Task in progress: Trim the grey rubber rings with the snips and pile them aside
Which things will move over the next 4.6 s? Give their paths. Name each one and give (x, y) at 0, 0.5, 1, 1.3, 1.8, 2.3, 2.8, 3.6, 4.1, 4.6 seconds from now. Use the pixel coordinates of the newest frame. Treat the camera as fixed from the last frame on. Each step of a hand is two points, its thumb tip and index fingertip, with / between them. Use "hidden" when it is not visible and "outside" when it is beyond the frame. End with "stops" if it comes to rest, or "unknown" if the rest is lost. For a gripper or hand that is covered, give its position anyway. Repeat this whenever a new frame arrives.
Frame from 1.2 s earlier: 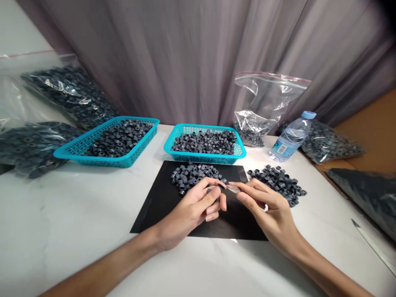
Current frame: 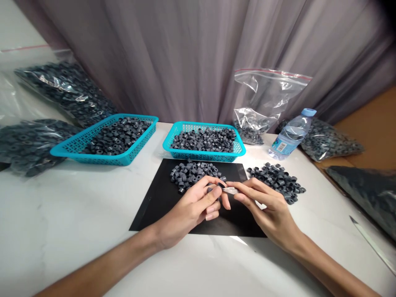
pink-handled snips: (236, 192) (236, 191) (237, 190) (239, 189) (241, 185) (241, 186) (244, 200) (275, 173) (265, 172) (242, 181)
grey rubber ring: (222, 186) (222, 186) (222, 187) (221, 186) (220, 186) (221, 186) (226, 196) hidden hidden hidden
handful of grey rubber rings: hidden hidden hidden hidden hidden (214, 198) (210, 198) (205, 198) (207, 199) (206, 201)
left hand: (223, 186)/(226, 189) (223, 186)/(226, 189) (222, 186)/(226, 189) (223, 184)/(225, 188) (220, 183)/(227, 189) (219, 181)/(232, 192) (227, 191)/(235, 207) (209, 178)/(220, 191) (207, 178)/(223, 192) (215, 189)/(224, 192)
right hand: (239, 198)/(227, 184) (240, 197)/(228, 184) (241, 195)/(229, 185) (241, 196)/(230, 181) (245, 191)/(234, 177) (244, 191)/(232, 177) (233, 200)/(229, 203) (279, 175)/(282, 178) (260, 174)/(265, 174) (243, 185)/(235, 170)

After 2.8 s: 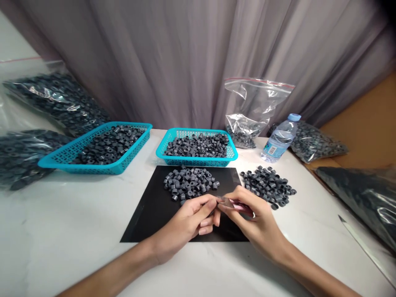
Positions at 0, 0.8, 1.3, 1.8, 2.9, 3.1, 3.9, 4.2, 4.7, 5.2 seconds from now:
pink-handled snips: (236, 206) (267, 177) (256, 177) (235, 186) (230, 178) (229, 183) (229, 185) stops
grey rubber ring: hidden hidden hidden hidden (218, 190) (215, 197) (216, 202) (223, 198) stops
left hand: (218, 197)/(227, 213) (202, 185)/(213, 198) (200, 185)/(217, 198) (208, 196)/(217, 199) (209, 197)/(219, 205) (206, 191)/(216, 203) (213, 195)/(216, 204) (214, 198)/(215, 202) (210, 197)/(218, 199) (212, 194)/(219, 199)
right hand: (225, 206)/(221, 209) (270, 179)/(274, 181) (252, 179)/(257, 178) (236, 190)/(228, 176) (223, 193)/(221, 193) (221, 200)/(220, 201) (222, 203)/(220, 204) (226, 199)/(227, 203) (225, 198)/(223, 202) (225, 198)/(224, 202)

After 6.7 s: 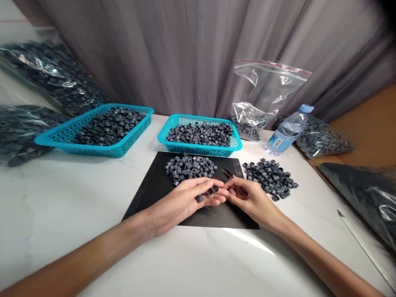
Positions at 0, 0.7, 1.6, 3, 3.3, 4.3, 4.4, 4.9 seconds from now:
pink-handled snips: (233, 180) (232, 174) (238, 170) (236, 174) (230, 180) (232, 178) stops
handful of grey rubber rings: (208, 193) (203, 196) (206, 195) (205, 201) (203, 202) (205, 202) (205, 201) (204, 199)
left hand: (214, 180)/(225, 186) (216, 183)/(219, 192) (217, 185)/(220, 191) (215, 187)/(223, 200) (213, 187)/(217, 195) stops
right hand: (221, 192)/(223, 195) (223, 191)/(219, 195) (231, 185)/(226, 185) (231, 185)/(221, 188) (219, 203)/(215, 201) (219, 198)/(218, 200) (222, 194)/(220, 196) (231, 185)/(222, 170)

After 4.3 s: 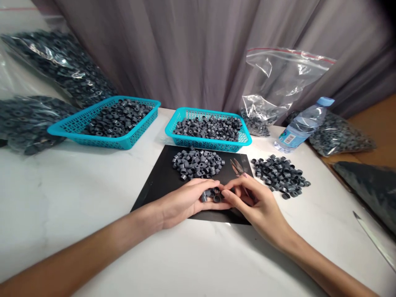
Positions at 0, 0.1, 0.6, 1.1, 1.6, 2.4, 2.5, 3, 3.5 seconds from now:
handful of grey rubber rings: (212, 195) (212, 194) (211, 192) (208, 186) (207, 186) (212, 191) (211, 192) (211, 193) hidden
left hand: (221, 181)/(226, 187) (220, 181)/(227, 188) (219, 180)/(227, 187) (211, 167)/(224, 181) (208, 167)/(223, 180) (216, 182)/(223, 181) (218, 182)/(224, 180) (217, 190)/(233, 182) (210, 168)/(227, 181)
right hand: (227, 192)/(225, 194) (231, 188)/(228, 190) (239, 180)/(230, 164) (240, 179)/(233, 165) (241, 180)/(233, 164) (209, 198)/(212, 180) (211, 196)/(211, 181) (213, 194)/(211, 192) (214, 204)/(198, 196)

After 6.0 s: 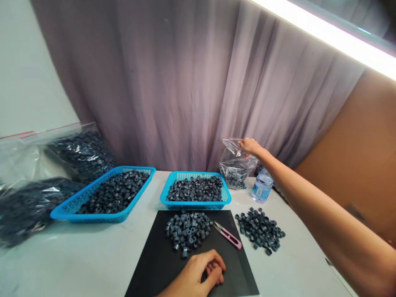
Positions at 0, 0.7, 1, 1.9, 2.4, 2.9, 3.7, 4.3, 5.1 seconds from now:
pile of grey rubber rings: (188, 231) (199, 229) (202, 228) (195, 234) (195, 234) (193, 230) stops
left hand: (225, 266)/(225, 276) (208, 243)/(208, 219) (212, 242)/(205, 212) (200, 229)/(192, 220) (198, 226)/(189, 219) (211, 244)/(217, 234) (214, 241)/(215, 237) (216, 240)/(213, 232) (218, 242)/(219, 237)
right hand: (237, 145)/(240, 141) (219, 227)/(208, 217) (220, 229)/(208, 212) (215, 230)/(203, 223) (220, 230)/(215, 224) (215, 238)/(211, 232) (220, 235)/(216, 231) (223, 231)/(220, 227) (222, 236)/(217, 231)

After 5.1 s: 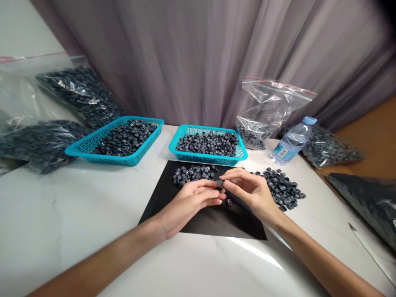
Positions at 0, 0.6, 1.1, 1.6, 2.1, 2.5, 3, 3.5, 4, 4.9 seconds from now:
small bunch of grey rubber rings: (220, 189) (216, 188) (216, 189) (215, 195) (212, 201) (212, 205) (215, 200) (217, 202) (217, 201) (219, 197)
left hand: (222, 191)/(224, 187) (218, 184)/(220, 186) (214, 186)/(223, 185) (210, 186)/(223, 190) (211, 190)/(225, 193) (213, 189)/(226, 196) (216, 189)/(227, 198) (214, 189)/(230, 201) (223, 187)/(230, 197) (225, 192)/(228, 196)
right hand: (227, 185)/(222, 181) (225, 186)/(221, 180) (228, 181)/(226, 177) (223, 193)/(214, 189) (221, 192)/(213, 190) (218, 192)/(214, 193) (232, 202)/(231, 196) (235, 194)/(231, 193) (228, 194)/(224, 192) (235, 187)/(237, 189)

